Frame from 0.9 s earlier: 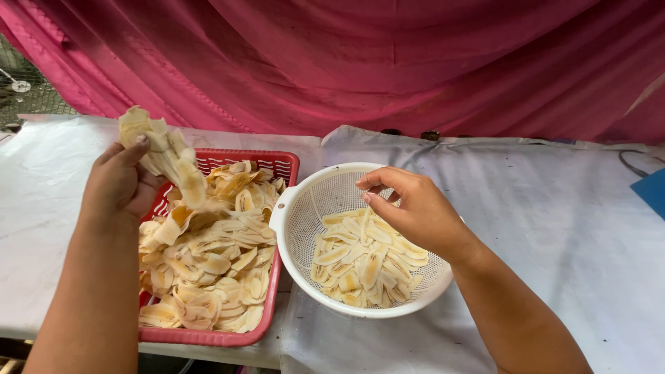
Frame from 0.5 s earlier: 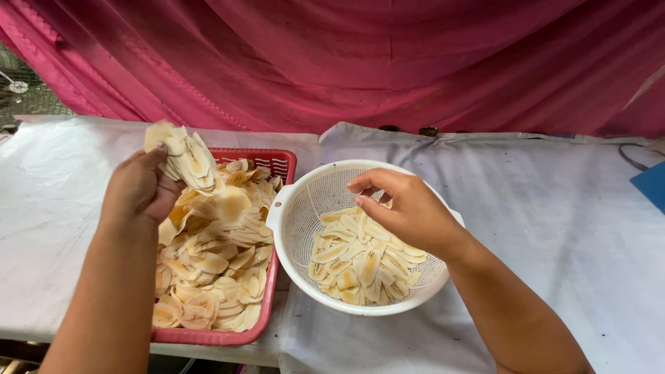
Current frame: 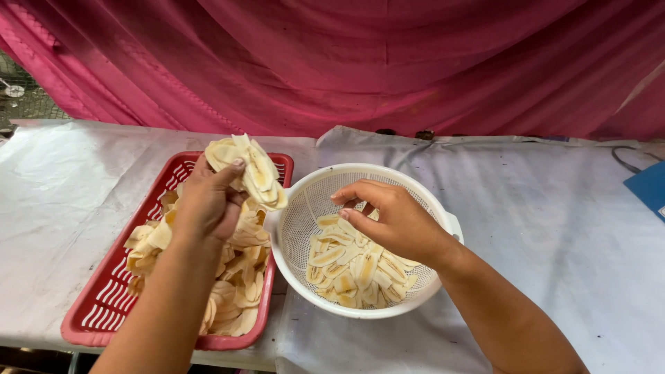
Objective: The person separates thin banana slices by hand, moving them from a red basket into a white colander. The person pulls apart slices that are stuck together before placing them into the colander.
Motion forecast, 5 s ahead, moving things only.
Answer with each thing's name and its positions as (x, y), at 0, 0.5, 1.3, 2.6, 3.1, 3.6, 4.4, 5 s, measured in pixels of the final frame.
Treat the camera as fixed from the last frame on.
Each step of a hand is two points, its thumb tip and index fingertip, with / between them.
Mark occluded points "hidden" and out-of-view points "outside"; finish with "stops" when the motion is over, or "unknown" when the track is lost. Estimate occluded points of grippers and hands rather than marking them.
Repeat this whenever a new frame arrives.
bunch of banana slices: (247, 169) (305, 189) (331, 203) (329, 193) (325, 192) stops
left hand: (236, 163)/(229, 146) (303, 191)/(300, 166) (327, 204)/(331, 178) (327, 203)/(311, 163) (322, 203)/(304, 160) (323, 198)/(300, 157) (325, 205)/(303, 162) (327, 206)/(307, 167)
right hand: (343, 213)/(334, 200) (344, 207)/(333, 192) (384, 180)/(375, 169) (353, 223)/(338, 206) (380, 169)/(376, 161) (346, 226)/(336, 212) (376, 182)/(369, 167) (348, 228)/(330, 203)

